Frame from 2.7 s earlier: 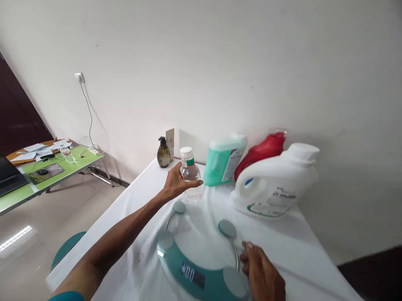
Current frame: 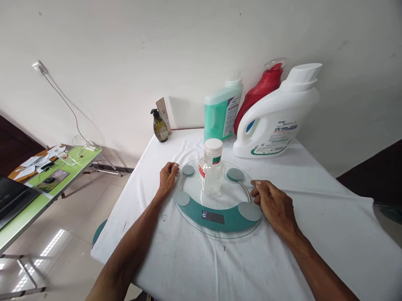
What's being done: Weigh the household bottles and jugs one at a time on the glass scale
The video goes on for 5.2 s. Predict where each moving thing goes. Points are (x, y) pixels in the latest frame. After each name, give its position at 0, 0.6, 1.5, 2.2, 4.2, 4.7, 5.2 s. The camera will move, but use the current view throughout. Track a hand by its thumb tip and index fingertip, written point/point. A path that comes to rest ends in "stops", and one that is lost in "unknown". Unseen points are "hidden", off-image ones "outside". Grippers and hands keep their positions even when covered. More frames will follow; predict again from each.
small clear bottle with white cap: (211, 169) (211, 169) (211, 169) (209, 171) (226, 132) stops
dark olive pump bottle: (160, 127) (160, 127) (160, 127) (160, 127) (160, 127) (162, 129) (173, 136)
left hand: (177, 164)/(178, 168) (177, 164)/(178, 168) (176, 162)/(177, 167) (223, 196)/(202, 159) (167, 132)/(154, 127) (169, 133)/(161, 132) (185, 144)/(174, 138)

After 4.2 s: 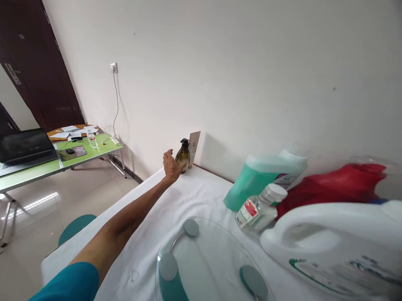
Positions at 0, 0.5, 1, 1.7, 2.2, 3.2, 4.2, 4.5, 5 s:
dark olive pump bottle: (183, 156) (184, 157) (191, 176) (220, 242) (220, 244) (222, 239) stops
left hand: (187, 163)/(177, 151) (189, 164)/(181, 159) (200, 196)/(192, 180) (234, 282)/(217, 245) (214, 264)/(211, 227) (179, 203)/(176, 208) (186, 212)/(185, 215) stops

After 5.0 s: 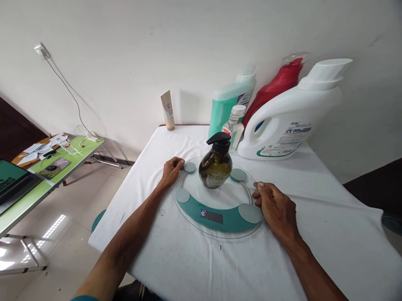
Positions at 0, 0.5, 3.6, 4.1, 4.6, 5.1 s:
dark olive pump bottle: (215, 164) (215, 164) (212, 112) (209, 115) stops
beige cosmetic tube: (168, 110) (168, 110) (168, 110) (169, 111) (165, 115) (210, 152)
left hand: (184, 161)/(184, 165) (184, 161)/(184, 165) (216, 125)/(210, 117) (178, 115)/(165, 111) (178, 119)/(173, 120) (225, 168)/(217, 163)

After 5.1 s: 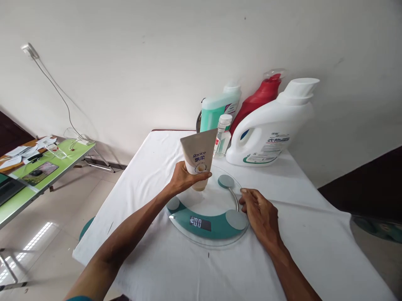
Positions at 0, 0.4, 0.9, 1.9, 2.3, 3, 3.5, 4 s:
left hand: (212, 175)/(206, 170) (208, 183)/(201, 168) (169, 168)/(171, 172) (169, 169)/(172, 173) (169, 169)/(171, 173) (169, 169)/(171, 172) (169, 169)/(171, 172) (180, 176)/(163, 155)

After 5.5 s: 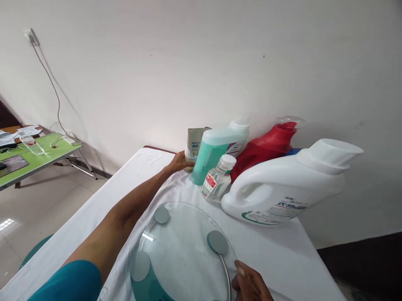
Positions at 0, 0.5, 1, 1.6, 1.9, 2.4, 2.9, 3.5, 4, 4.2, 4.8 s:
large white detergent jug: (284, 189) (284, 189) (283, 191) (294, 198) (314, 187) (192, 222) (193, 213) (200, 207) stops
left hand: (197, 166)/(193, 158) (184, 156)/(183, 151) (301, 192)/(268, 166) (352, 201)/(302, 174) outside/(307, 165) (200, 253)/(179, 202) (181, 267)/(172, 207) (138, 199)/(142, 207) (145, 205)/(143, 216) stops

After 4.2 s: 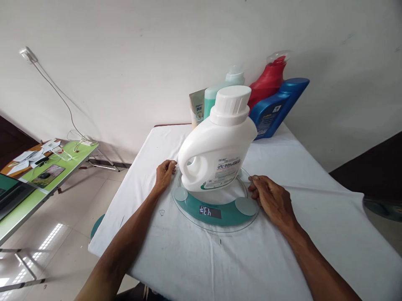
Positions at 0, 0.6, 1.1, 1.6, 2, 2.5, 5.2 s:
large white detergent jug: (217, 146) (217, 146) (217, 146) (217, 146) (217, 146) (217, 146) (158, 115)
left hand: (175, 161)/(175, 169) (174, 161)/(174, 170) (174, 161)/(174, 170) (174, 161)/(175, 170) (174, 161)/(175, 170) (174, 162)/(174, 170) (149, 103)/(149, 114)

